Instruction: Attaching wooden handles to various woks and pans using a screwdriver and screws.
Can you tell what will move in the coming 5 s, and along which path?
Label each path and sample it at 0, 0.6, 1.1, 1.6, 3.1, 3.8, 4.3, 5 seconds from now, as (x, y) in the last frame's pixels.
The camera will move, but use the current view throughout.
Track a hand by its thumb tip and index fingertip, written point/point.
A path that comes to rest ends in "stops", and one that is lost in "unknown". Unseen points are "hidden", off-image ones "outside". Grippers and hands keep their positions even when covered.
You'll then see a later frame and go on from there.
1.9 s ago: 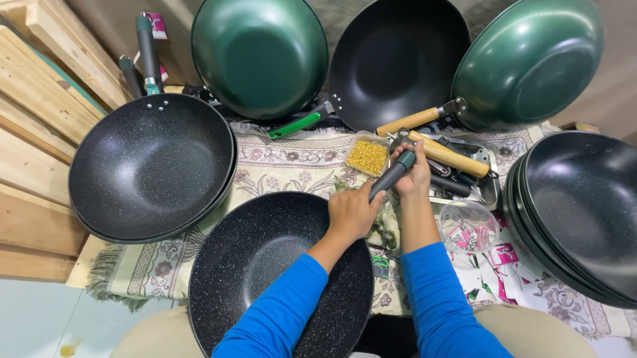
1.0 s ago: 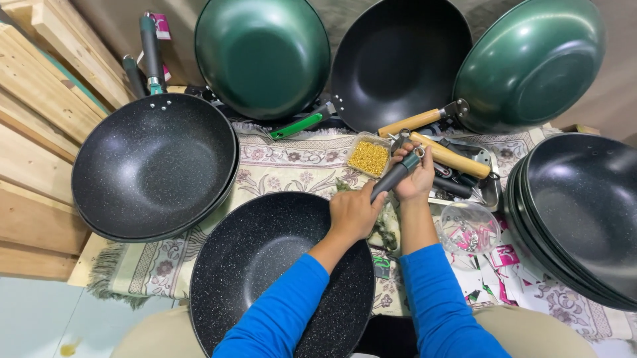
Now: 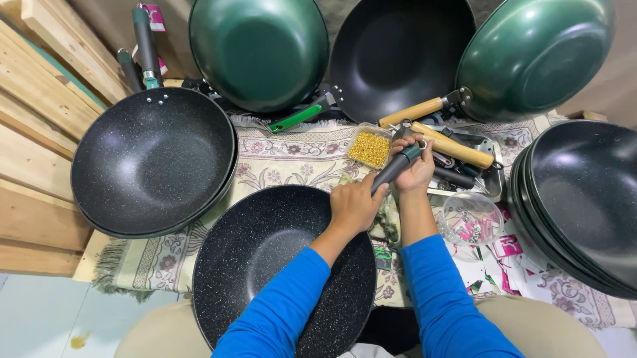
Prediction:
black speckled wok: (285, 271) (285, 269) (284, 271) (284, 271) (283, 258) (286, 261) (288, 256) (292, 249)
right hand: (435, 139)/(422, 137) (432, 136)/(422, 138) (426, 133)/(416, 140) (423, 133)/(413, 141) (435, 133)/(418, 134) (433, 134)/(414, 130) (424, 131)/(408, 130) (428, 131)/(417, 130)

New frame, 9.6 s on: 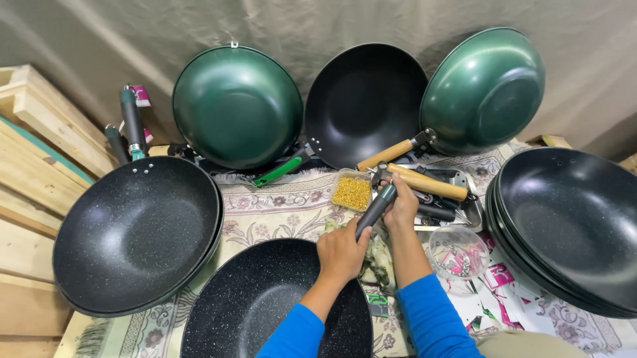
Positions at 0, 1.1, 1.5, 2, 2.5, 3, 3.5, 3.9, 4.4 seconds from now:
black speckled wok: (278, 310) (276, 314) (277, 312) (276, 317) (276, 316) (276, 311) (274, 301) (274, 299) (276, 294)
right hand: (396, 173)/(393, 179) (409, 177)/(393, 178) (396, 172)/(398, 186) (403, 176)/(390, 178) (399, 173)/(393, 184) (406, 171)/(386, 174) (407, 171)/(389, 179) (398, 164)/(387, 180) (397, 168)/(376, 172)

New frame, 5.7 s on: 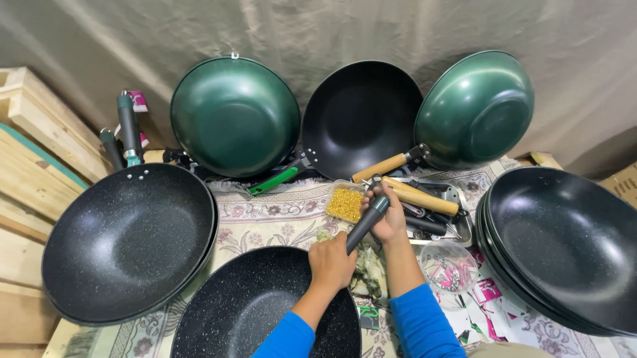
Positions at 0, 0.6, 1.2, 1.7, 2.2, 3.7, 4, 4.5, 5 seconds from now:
right hand: (387, 181)/(376, 187) (389, 182)/(374, 191) (388, 182)/(378, 192) (386, 183)/(379, 193) (388, 184)/(369, 186) (400, 185)/(372, 188) (391, 186)/(374, 190) stops

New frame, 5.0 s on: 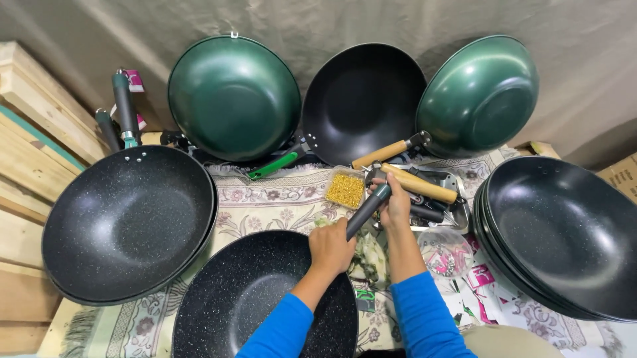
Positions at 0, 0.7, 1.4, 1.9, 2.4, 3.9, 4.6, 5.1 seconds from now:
right hand: (393, 173)/(384, 178) (389, 171)/(372, 173) (393, 168)/(373, 168) (393, 171)/(378, 177) (394, 172)/(380, 178) (402, 174)/(385, 180) (399, 173)/(386, 184) (385, 169)/(415, 152)

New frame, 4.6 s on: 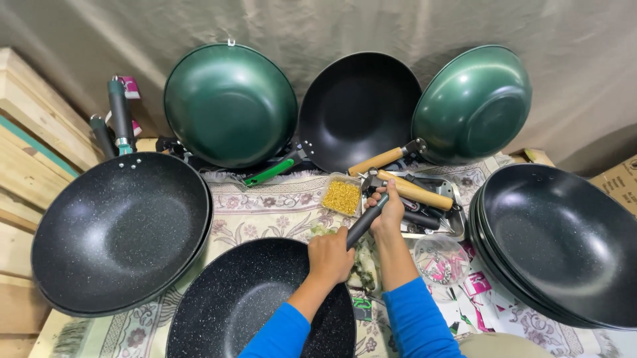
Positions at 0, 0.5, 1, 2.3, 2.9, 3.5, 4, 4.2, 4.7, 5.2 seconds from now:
black speckled wok: (261, 309) (265, 304) (271, 295) (271, 295) (271, 295) (279, 290) (280, 285) (275, 289) stops
grey and green handle with hanging ring: (364, 222) (365, 228) (382, 229) (382, 229) (382, 229) (401, 220) (400, 220) (391, 228) stops
left hand: (349, 248)/(343, 234) (355, 249)/(350, 235) (350, 223)/(344, 215) (350, 187)/(349, 184) (375, 201)/(373, 202) (425, 235)/(421, 234) (423, 240)/(415, 239) (416, 275)/(405, 264) (399, 276)/(401, 267) (409, 285)/(408, 262)
right hand: (396, 179)/(382, 190) (382, 174)/(412, 158) (351, 179)/(349, 171) (355, 188)/(354, 186) (391, 187)/(390, 186) (439, 207)/(436, 207) (430, 209)/(429, 208) (428, 213)/(428, 211) (425, 218)/(425, 216) (430, 214)/(429, 210)

